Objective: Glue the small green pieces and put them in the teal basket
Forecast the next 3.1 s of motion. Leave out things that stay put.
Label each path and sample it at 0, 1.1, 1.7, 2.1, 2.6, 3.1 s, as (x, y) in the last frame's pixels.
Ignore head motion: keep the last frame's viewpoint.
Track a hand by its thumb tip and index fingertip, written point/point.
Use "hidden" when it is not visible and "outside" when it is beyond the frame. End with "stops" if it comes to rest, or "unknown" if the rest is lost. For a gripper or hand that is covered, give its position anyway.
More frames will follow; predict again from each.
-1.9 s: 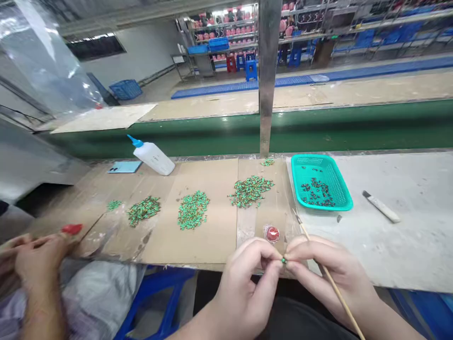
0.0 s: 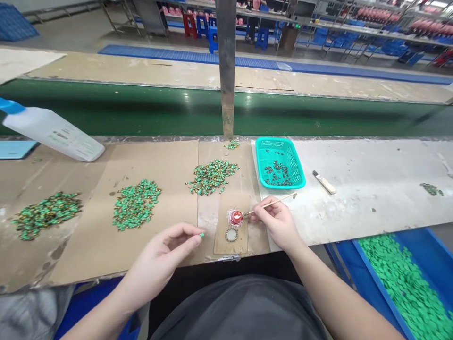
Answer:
thin wooden glue brush: (269, 204) (285, 236) (289, 242) (296, 244) (295, 242) (300, 245)
small green piece: (202, 235) (229, 255) (230, 256) stops
left hand: (208, 235)/(203, 239) (235, 248)/(228, 264) (234, 252)/(230, 267) stops
right hand: (253, 205)/(257, 211) (258, 250)/(267, 248) (255, 255)/(261, 257) (256, 260)/(263, 260) (258, 256)/(264, 255) (257, 261)/(262, 262)

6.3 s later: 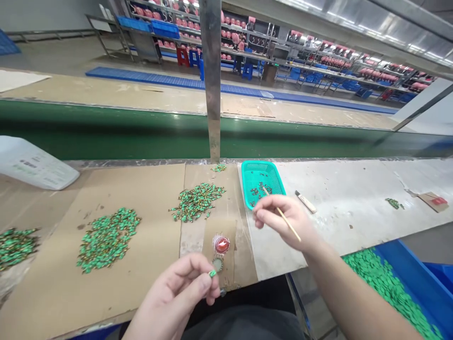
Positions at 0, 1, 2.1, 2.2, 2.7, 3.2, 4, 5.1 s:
thin wooden glue brush: (281, 213) (277, 293) (278, 287) (276, 290) (275, 296) (275, 297) (274, 299) (303, 262)
small green piece: (212, 274) (232, 293) (234, 290) (233, 290) (233, 296) (234, 295) (233, 295) (175, 215)
left hand: (215, 269)/(211, 282) (235, 291)/(231, 308) (237, 286)/(230, 305) (232, 289)/(232, 303) (224, 299)/(232, 307) (226, 298)/(232, 308) (234, 292)/(233, 308) (172, 221)/(168, 214)
right hand: (252, 207)/(251, 214) (237, 292)/(232, 298) (238, 285)/(238, 292) (237, 289)/(239, 298) (234, 299)/(234, 308) (235, 297)/(234, 308) (233, 295)/(235, 314) (278, 245)/(266, 255)

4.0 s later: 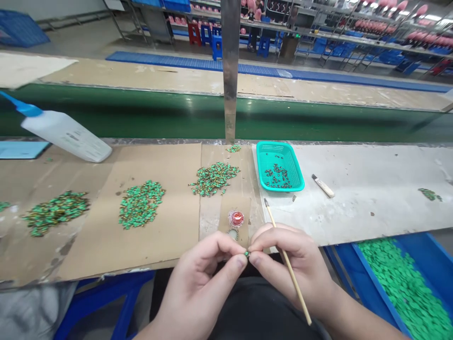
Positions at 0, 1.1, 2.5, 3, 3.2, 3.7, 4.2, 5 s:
thin wooden glue brush: (287, 261) (315, 236) (268, 206) (271, 207) (271, 207) (279, 214) (286, 230) (295, 236)
small green piece: (247, 254) (192, 189) hidden hidden hidden hidden hidden hidden
small green piece: hidden hidden (206, 237) (214, 236) (217, 238) (226, 237) (231, 248) (231, 249)
left hand: (248, 252)/(247, 265) (189, 194)/(185, 188) (209, 239)/(204, 237) (216, 240)/(211, 240) (221, 243)/(213, 244) (231, 233)/(224, 248) (233, 244)/(229, 255) (233, 243)/(230, 253)
right hand: (247, 254)/(250, 268) (291, 219)/(277, 228) (255, 206)/(256, 212) (252, 210)/(257, 213) (253, 209)/(257, 212) (260, 217)/(264, 221) (260, 241)/(261, 239) (257, 251)/(256, 247)

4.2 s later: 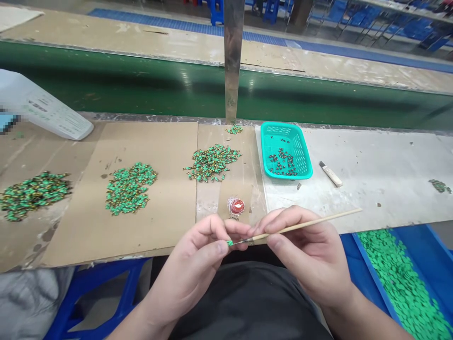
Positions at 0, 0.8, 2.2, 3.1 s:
thin wooden glue brush: (297, 227) (309, 235) stops
right hand: (264, 237)/(267, 237) (261, 248)/(261, 247) stops

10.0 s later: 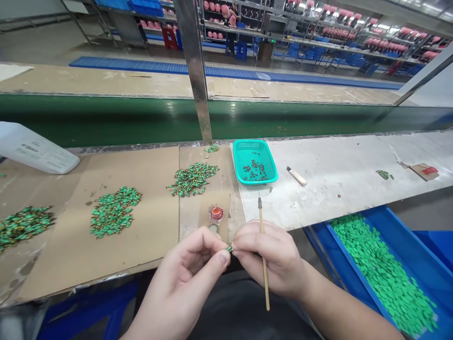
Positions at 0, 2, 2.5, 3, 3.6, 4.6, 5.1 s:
thin wooden glue brush: (264, 253) hidden hidden (260, 229) (264, 224) (277, 226) (269, 201)

